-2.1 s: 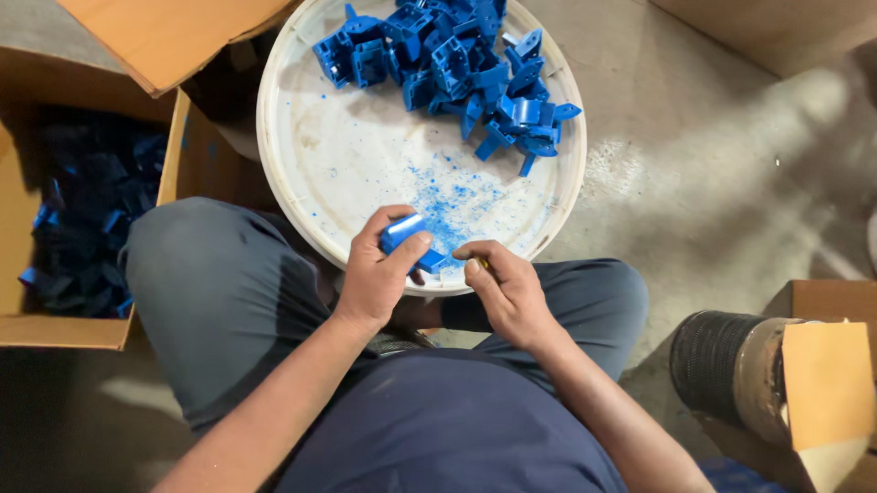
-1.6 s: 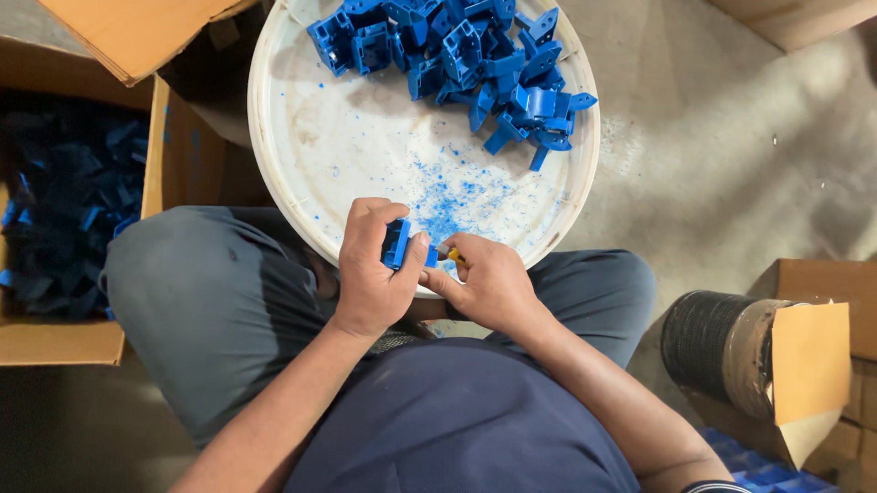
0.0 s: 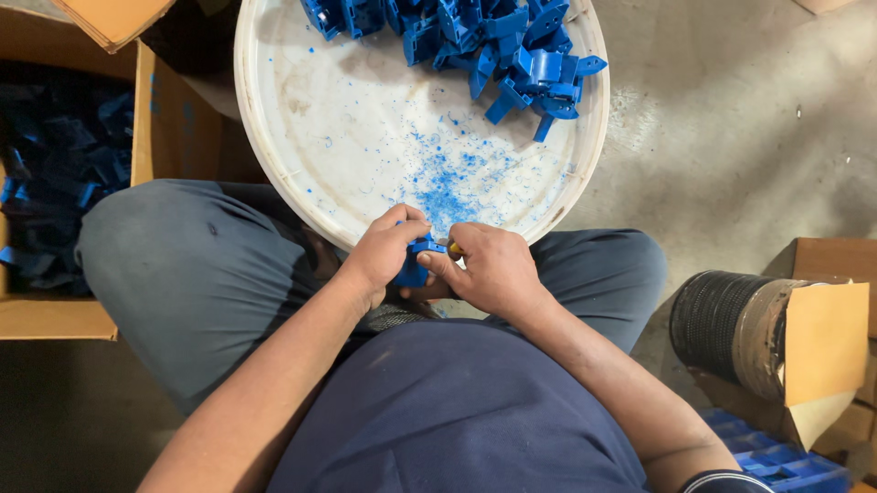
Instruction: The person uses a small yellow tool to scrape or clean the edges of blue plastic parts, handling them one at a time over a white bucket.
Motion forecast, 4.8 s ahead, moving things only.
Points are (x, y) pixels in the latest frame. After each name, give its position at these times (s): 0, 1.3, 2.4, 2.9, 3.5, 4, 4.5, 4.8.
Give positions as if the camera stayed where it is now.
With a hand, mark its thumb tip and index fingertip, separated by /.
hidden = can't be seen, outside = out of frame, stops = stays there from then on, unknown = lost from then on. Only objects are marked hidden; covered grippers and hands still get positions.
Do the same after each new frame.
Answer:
blue plastic part: hidden hidden (437, 180) (440, 212) (405, 190) (411, 197) (414, 231) (423, 237)
small yellow knife: (451, 249) (528, 181) hidden (478, 202) (492, 191) (471, 208) (446, 228) (447, 229)
right hand: (421, 260)/(459, 257) (506, 181)/(514, 164) (451, 234)/(442, 208) (455, 206)/(459, 186) (465, 196)/(471, 190) (480, 200)/(467, 182) (422, 260)/(430, 220) (410, 283)/(438, 229)

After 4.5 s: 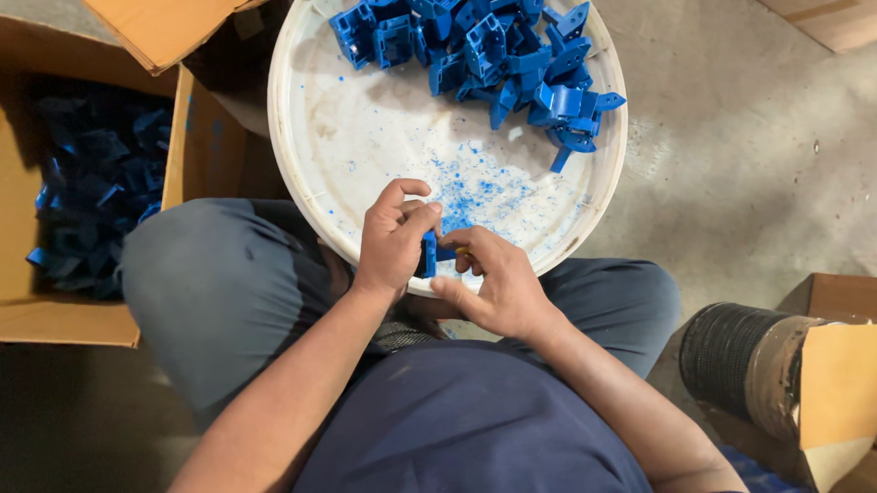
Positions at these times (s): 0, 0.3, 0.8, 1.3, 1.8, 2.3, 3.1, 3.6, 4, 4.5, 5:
blue plastic part: (429, 252) (437, 258) (437, 257) (438, 261) (436, 255) (436, 258) (436, 256) (438, 252) (439, 253) (439, 248) (450, 247)
small yellow knife: (462, 252) (462, 253) (462, 253) (458, 258) (453, 262) (454, 254) (455, 256) (457, 257) (456, 266) (461, 258) (492, 236)
left hand: (437, 208)/(433, 198) (448, 220)/(444, 203) (448, 219)/(444, 206) (450, 220)/(446, 209) (447, 215)/(441, 207) (449, 219)/(445, 209) (447, 215)/(444, 208) (447, 211)/(443, 207) (448, 210)/(442, 206) (442, 208)/(436, 204) (444, 202)/(454, 229)
right hand: (436, 283)/(446, 243) (423, 306)/(453, 251) (424, 304)/(458, 253) (420, 301)/(464, 262) (418, 292)/(463, 273) (416, 297)/(458, 259) (418, 292)/(463, 263) (419, 286)/(465, 270) (420, 286)/(468, 276) (425, 282)/(463, 262) (461, 246)/(477, 237)

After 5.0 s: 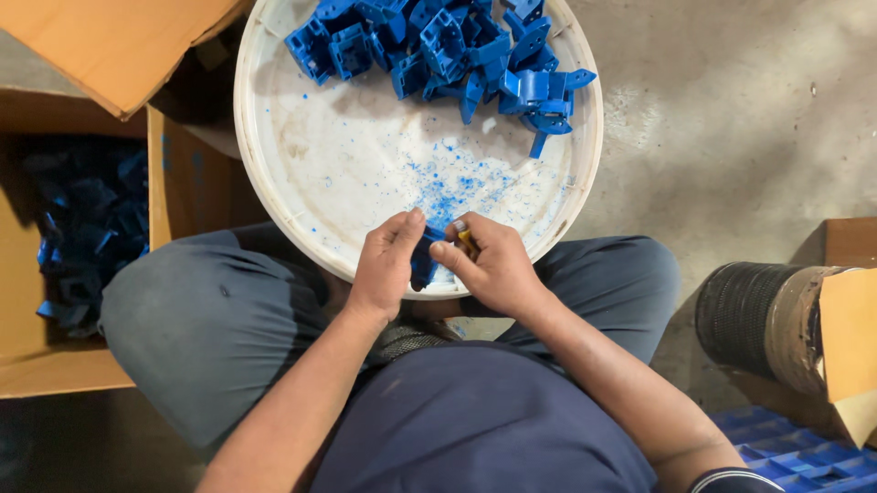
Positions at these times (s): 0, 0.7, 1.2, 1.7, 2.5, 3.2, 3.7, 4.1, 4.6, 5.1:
blue plastic part: (425, 255) (420, 253) (420, 253) (424, 254) (416, 232) (422, 228) (411, 253) (412, 255) (414, 257) (418, 260)
small yellow knife: (465, 238) (446, 241) (441, 246) (444, 249) (452, 245) (449, 248) (455, 262) (461, 276) (461, 277) (461, 253)
left hand: (412, 211)/(428, 236) (408, 213)/(423, 229) (411, 212)/(422, 234) (417, 212)/(426, 235) (412, 229)/(413, 233) (424, 236)/(420, 239) (398, 207)/(400, 235) (405, 210)/(401, 237) (410, 210)/(405, 241) (415, 213)/(409, 242)
right hand: (434, 253)/(451, 241) (409, 291)/(452, 246) (408, 291)/(446, 249) (412, 285)/(450, 253) (421, 263)/(453, 256) (423, 255)/(459, 262) (446, 250)/(436, 263) (429, 271)/(427, 259) (429, 271)/(429, 258) (434, 264)/(432, 254)

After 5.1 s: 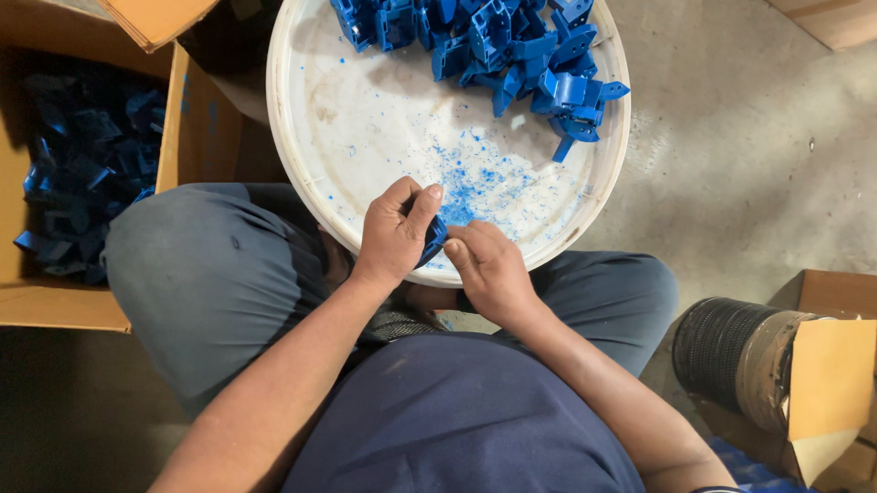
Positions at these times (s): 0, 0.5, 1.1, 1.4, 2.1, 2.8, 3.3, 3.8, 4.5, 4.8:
blue plastic part: (432, 237) (422, 218) (430, 226) (431, 225) (432, 230) (433, 229) (430, 227) stops
small yellow knife: (477, 236) (479, 213) (462, 228) (461, 228) (456, 233) (450, 244) (453, 244) (456, 247) (455, 255) (460, 239)
left hand: (437, 189)/(424, 219) (449, 203)/(433, 206) (441, 192)/(433, 214) (443, 193)/(433, 218) (444, 193)/(435, 216) (439, 189)/(433, 213) (438, 188)/(433, 211) (440, 189)/(434, 215) (434, 187)/(431, 213) (409, 179)/(416, 199)
right hand: (447, 243)/(445, 234) (476, 221)/(470, 203) (424, 267)/(455, 225) (424, 268)/(460, 231) (415, 278)/(459, 235) (419, 270)/(459, 252) (421, 269)/(460, 249) (420, 269)/(461, 252) (422, 269)/(465, 261) (425, 257)/(464, 256)

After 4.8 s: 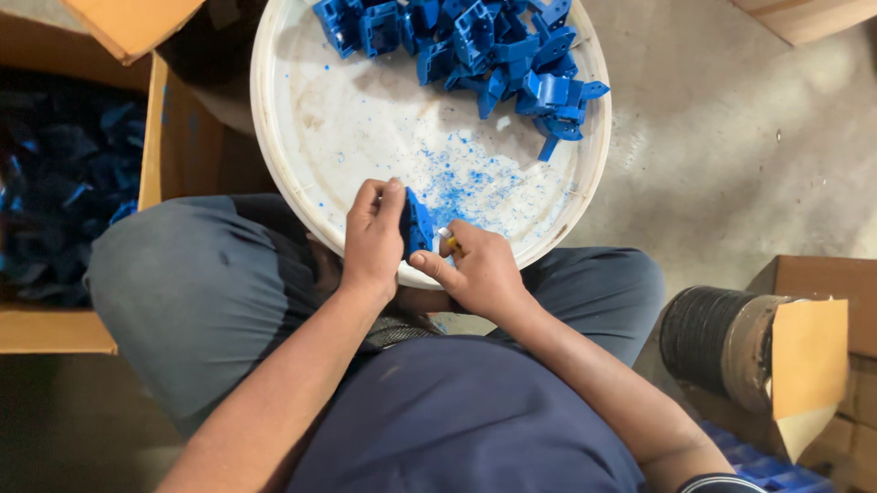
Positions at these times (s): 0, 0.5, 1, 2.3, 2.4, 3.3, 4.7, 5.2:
left hand: (395, 184)/(403, 204) (390, 181)/(400, 202) (393, 181)/(400, 203) (402, 187)/(400, 208) (402, 188)/(400, 208) (411, 197)/(404, 210) (408, 191)/(406, 203) (412, 190)/(402, 216)
right hand: (413, 261)/(452, 259) (421, 244)/(449, 255) (436, 241)/(448, 251) (420, 267)/(439, 240) (417, 270)/(438, 241) (417, 263)/(439, 239) (421, 268)/(448, 244) (419, 268)/(452, 261)

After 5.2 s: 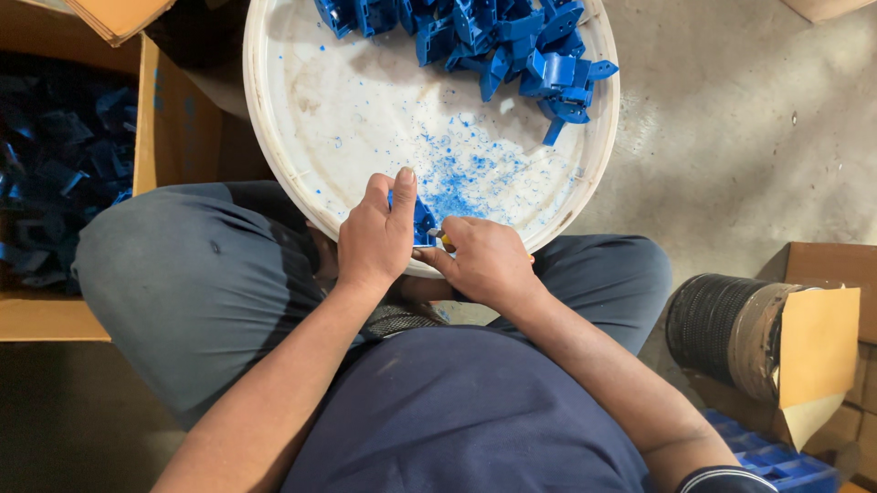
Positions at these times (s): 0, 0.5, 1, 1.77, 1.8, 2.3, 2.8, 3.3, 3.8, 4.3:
small yellow knife: (445, 240) (445, 254) (474, 210) (453, 219) (453, 220) (451, 223) (449, 236) (448, 247) (464, 226) (456, 221)
left hand: (409, 173)/(401, 201) (406, 174)/(396, 192) (419, 185)/(403, 193) (427, 196)/(424, 206) (427, 196)/(424, 206) (430, 197)/(421, 209) (428, 194)/(414, 207) (424, 193)/(412, 204) (409, 187)/(416, 193) (409, 187)/(421, 203)
right hand: (420, 254)/(454, 246) (416, 261)/(454, 266) (450, 216)/(453, 221) (417, 276)/(447, 223) (418, 277)/(448, 223) (415, 278)/(453, 234) (413, 266)/(458, 246) (413, 264)/(458, 255) (436, 233)/(446, 232) (420, 247)/(452, 225)

